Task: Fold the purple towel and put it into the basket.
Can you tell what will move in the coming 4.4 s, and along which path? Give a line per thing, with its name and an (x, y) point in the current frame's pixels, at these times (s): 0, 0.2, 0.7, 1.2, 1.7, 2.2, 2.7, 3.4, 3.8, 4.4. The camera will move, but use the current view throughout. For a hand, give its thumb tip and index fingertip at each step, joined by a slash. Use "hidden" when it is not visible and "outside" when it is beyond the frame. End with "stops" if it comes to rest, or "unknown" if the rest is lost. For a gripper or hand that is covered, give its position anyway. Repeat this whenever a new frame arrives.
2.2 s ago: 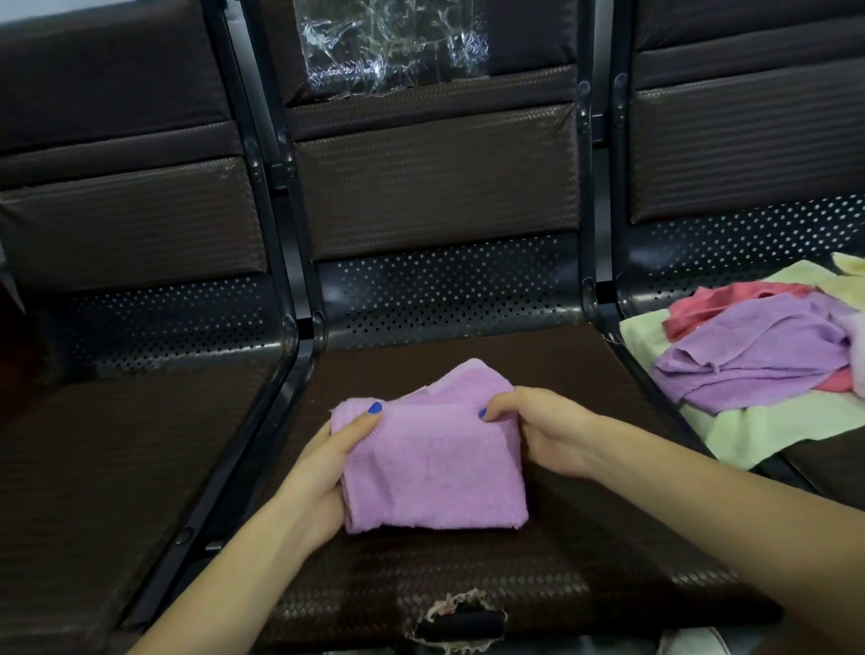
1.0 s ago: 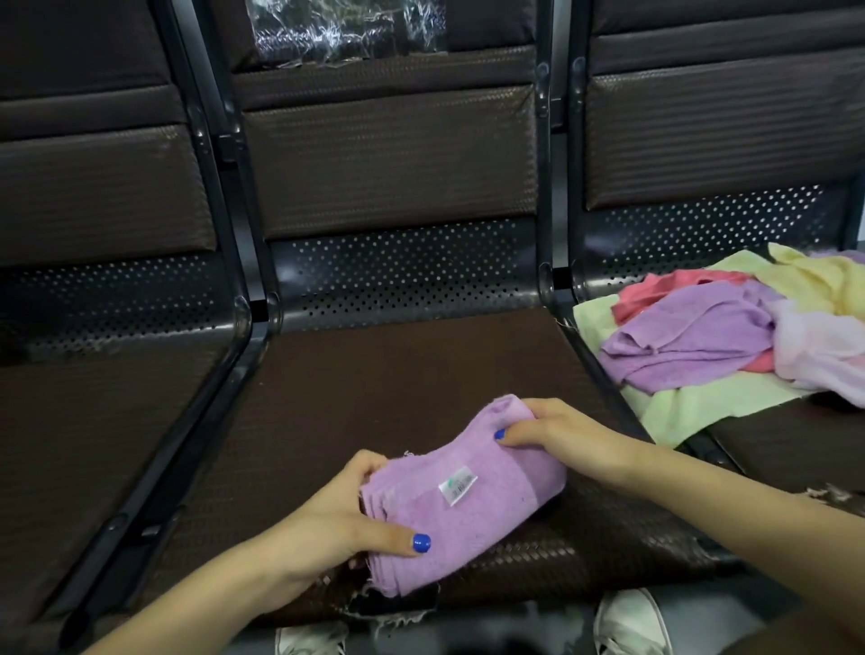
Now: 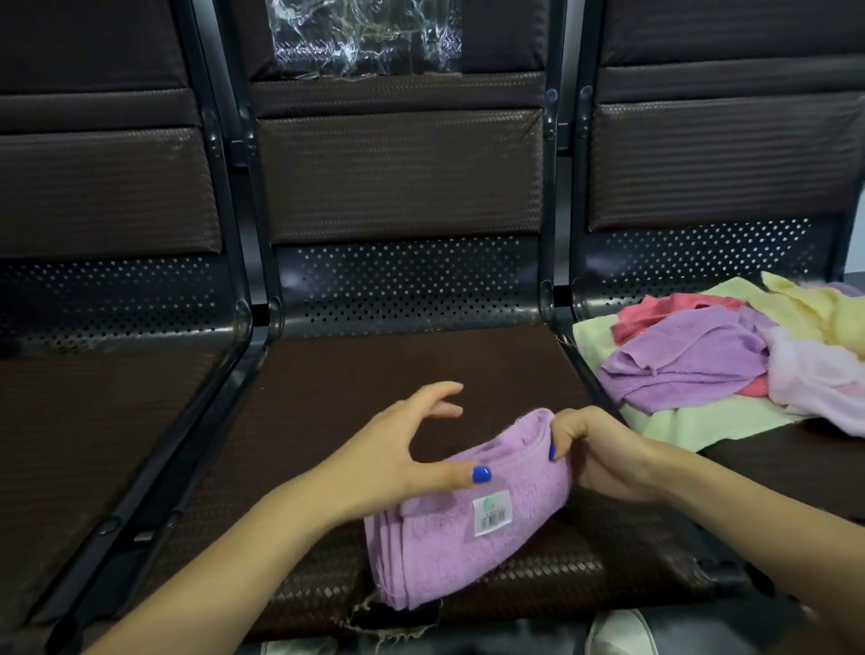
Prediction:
folded purple towel: (469, 516) (477, 531) (481, 498) (478, 506) (456, 513) (461, 521) (527, 460) (584, 393) (723, 429) outside
left hand: (497, 477)/(474, 383) (531, 524)/(518, 425) (468, 501)/(455, 439) (455, 523)/(426, 493) (410, 469)/(398, 484) (464, 495)/(424, 476) (510, 472)/(479, 458) (555, 387)/(562, 367) (675, 433)/(631, 341) outside
right hand: (561, 459)/(551, 462) (552, 463)/(510, 461) (520, 424)/(497, 428) (511, 431)/(502, 444) (486, 434)/(505, 455) (496, 464)/(521, 467) (579, 407)/(581, 378) (579, 342)/(537, 369) (654, 387)/(620, 371) outside

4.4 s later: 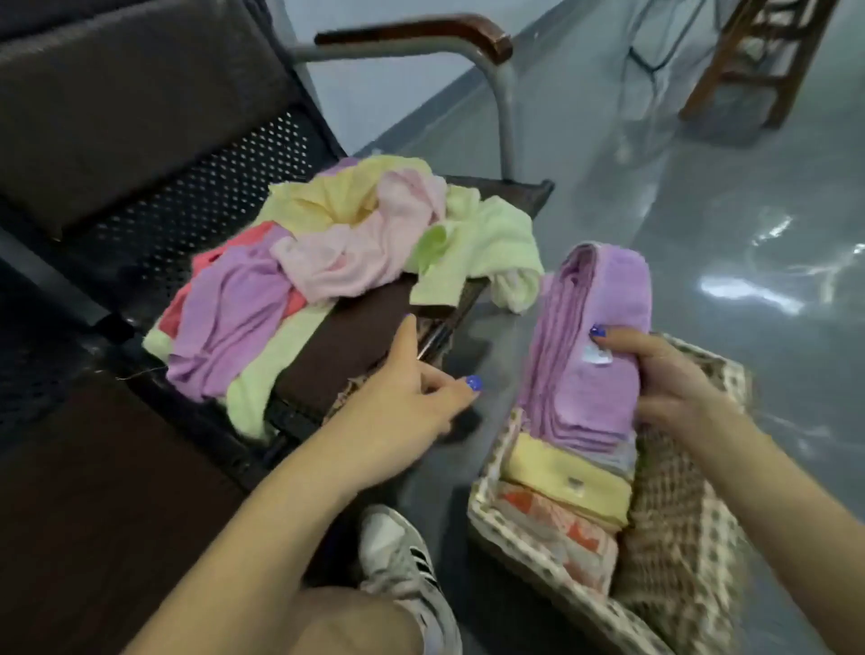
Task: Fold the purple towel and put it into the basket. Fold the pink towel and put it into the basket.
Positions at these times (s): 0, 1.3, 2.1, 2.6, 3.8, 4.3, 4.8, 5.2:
folded purple towel: (587, 348) (584, 384) (602, 369) (599, 365) (583, 388) stops
left hand: (474, 373)/(401, 301) (437, 352)/(410, 345) (435, 352)/(410, 339) (436, 351)/(407, 338) (453, 356)/(419, 343) (446, 348)/(415, 337) (223, 325)/(247, 316) outside
right hand: (578, 345)/(566, 331) (575, 392)/(580, 393) (532, 407)/(548, 375) (552, 382)/(557, 372) (533, 425)/(546, 406) (531, 431)/(538, 420) (437, 327)/(418, 317) outside

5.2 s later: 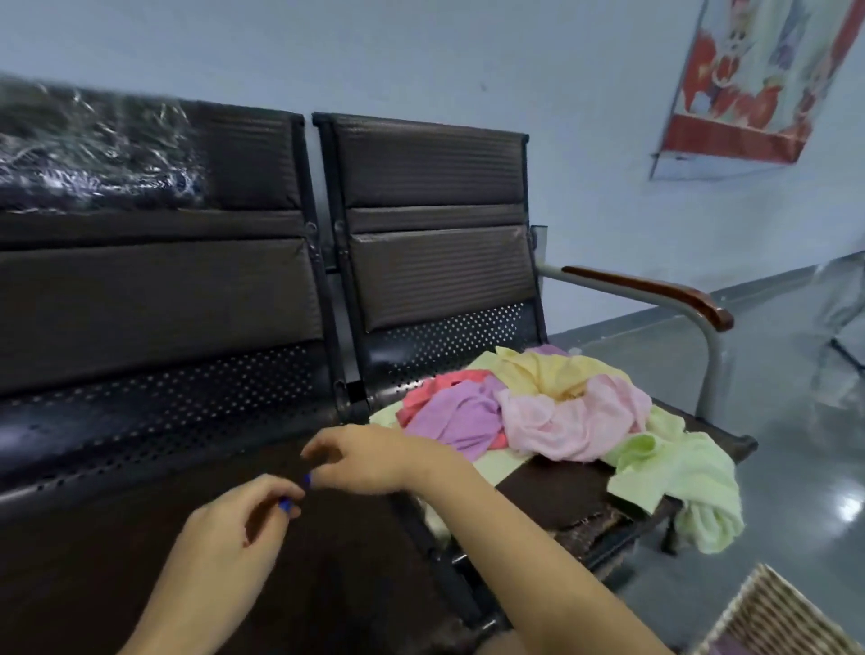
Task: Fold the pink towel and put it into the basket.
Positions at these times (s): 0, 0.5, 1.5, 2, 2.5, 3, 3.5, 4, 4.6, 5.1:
light pink towel: (574, 423) (572, 420) (301, 467) (377, 497) (357, 577) (329, 575) (340, 510) (239, 588) (239, 600) (169, 585)
left hand: (297, 508)/(323, 517) (293, 500)/(307, 504) (270, 517)/(260, 519) (133, 598)/(149, 570) (246, 575)/(236, 585) (119, 511)/(131, 547) (194, 489)/(213, 520) (165, 490)/(170, 522) (171, 480)/(188, 521) outside
right hand: (309, 472)/(305, 449) (515, 434)/(526, 405) (291, 428)/(296, 438) (192, 588)/(201, 608) (279, 576)/(264, 564) (217, 552)/(256, 535) (160, 527)/(178, 520) (164, 540)/(174, 494) (171, 564)/(193, 534) (196, 545)/(254, 515)

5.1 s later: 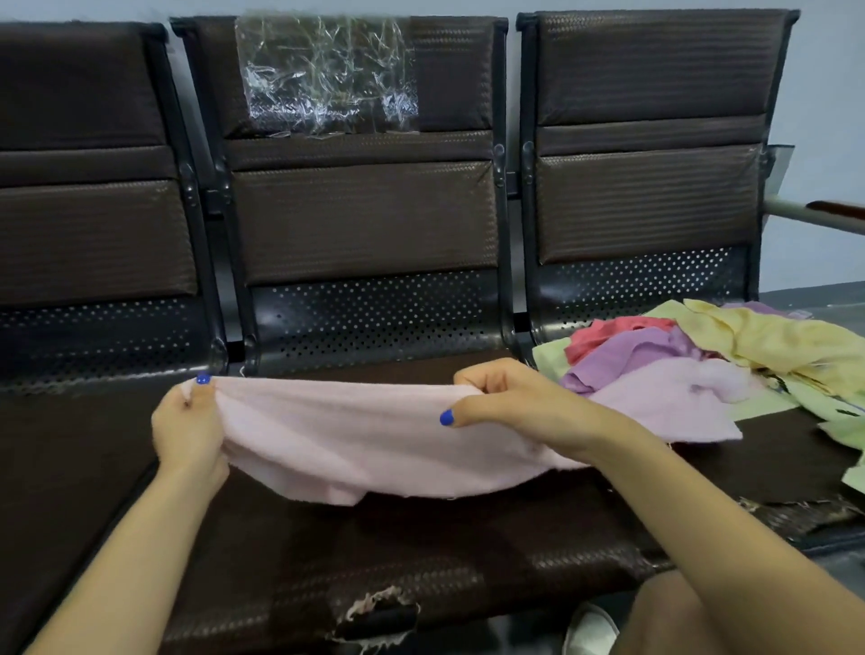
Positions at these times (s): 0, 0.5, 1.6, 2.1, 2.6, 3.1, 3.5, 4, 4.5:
light pink towel: (412, 442) (408, 490) (465, 442) (467, 474) (484, 479) (494, 471) (503, 475) (506, 447) (486, 452)
left hand: (201, 379)/(218, 382) (174, 406)/(179, 407) (373, 322)/(389, 341) (487, 377)/(489, 389) (472, 402)/(511, 399) (484, 373)/(490, 381) (493, 405)/(510, 392) (465, 375)/(466, 377) (392, 410)/(378, 351)
right hand: (439, 416)/(491, 403) (505, 387)/(540, 396) (590, 386)/(566, 353) (467, 384)/(475, 392) (474, 385)/(470, 364) (481, 370)/(494, 370) (473, 382)/(484, 375) (502, 308)/(520, 308) (757, 138)/(724, 154)

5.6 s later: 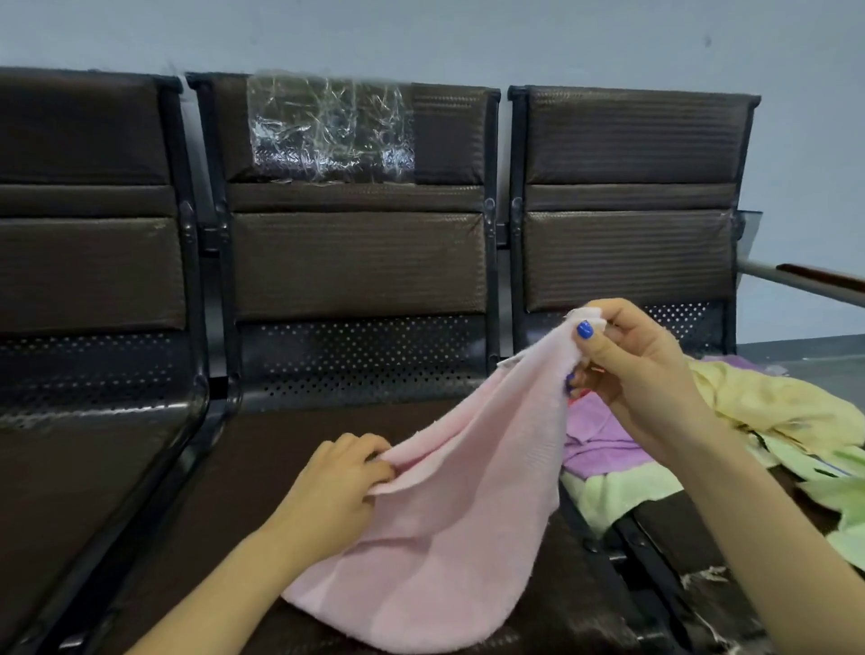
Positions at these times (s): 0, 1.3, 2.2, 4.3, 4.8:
light pink towel: (462, 511) (458, 555) (495, 500) (403, 642) (390, 521)
left hand: (363, 494)/(399, 486) (522, 458)/(502, 478) (478, 485)/(430, 518) (174, 508)/(185, 505) (239, 419)/(243, 431)
right hand: (586, 325)/(572, 324) (516, 443)/(504, 428) (615, 313)/(588, 320) (598, 415)/(614, 435) (491, 373)/(496, 382)

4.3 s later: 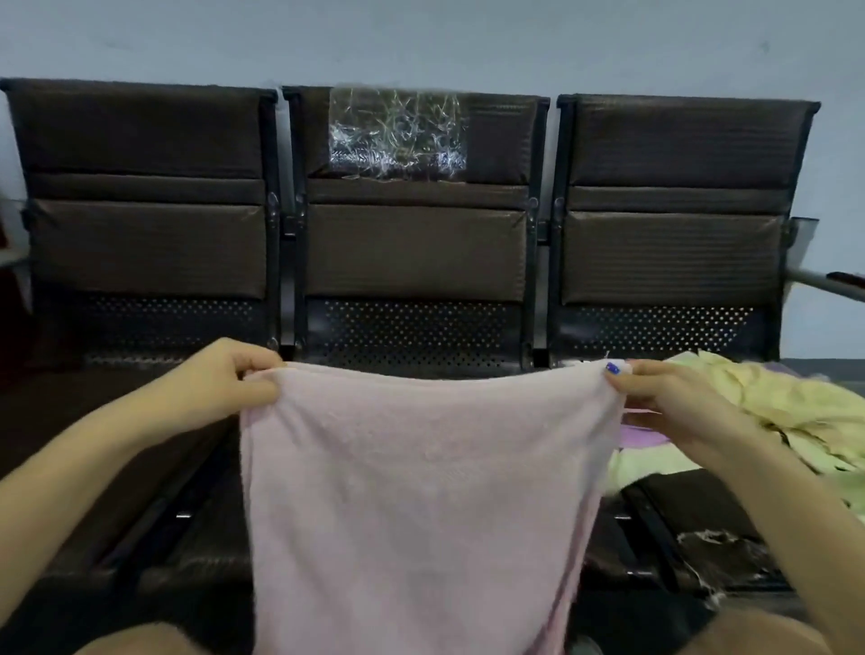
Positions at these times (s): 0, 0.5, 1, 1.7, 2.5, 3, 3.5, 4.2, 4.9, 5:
light pink towel: (430, 511) (423, 460) (424, 458) (426, 462) (427, 456) (430, 436) (430, 499) (433, 490) (444, 489) (444, 487)
left hand: (282, 394)/(285, 399) (309, 366)/(312, 375) (335, 381)/(341, 379) (285, 522)/(332, 527) (311, 497)/(312, 493) (301, 474)/(302, 469) (305, 464)/(315, 443) (318, 436)/(312, 447) (366, 441)/(380, 429) (403, 457)/(416, 450)
right hand: (601, 373)/(610, 386) (520, 350)/(524, 359) (503, 371)/(506, 376) (564, 535)/(554, 539) (552, 510)/(533, 503) (560, 467)/(539, 441) (597, 432)/(583, 443) (543, 447)/(555, 450) (532, 481)/(543, 484) (530, 468)/(529, 473)

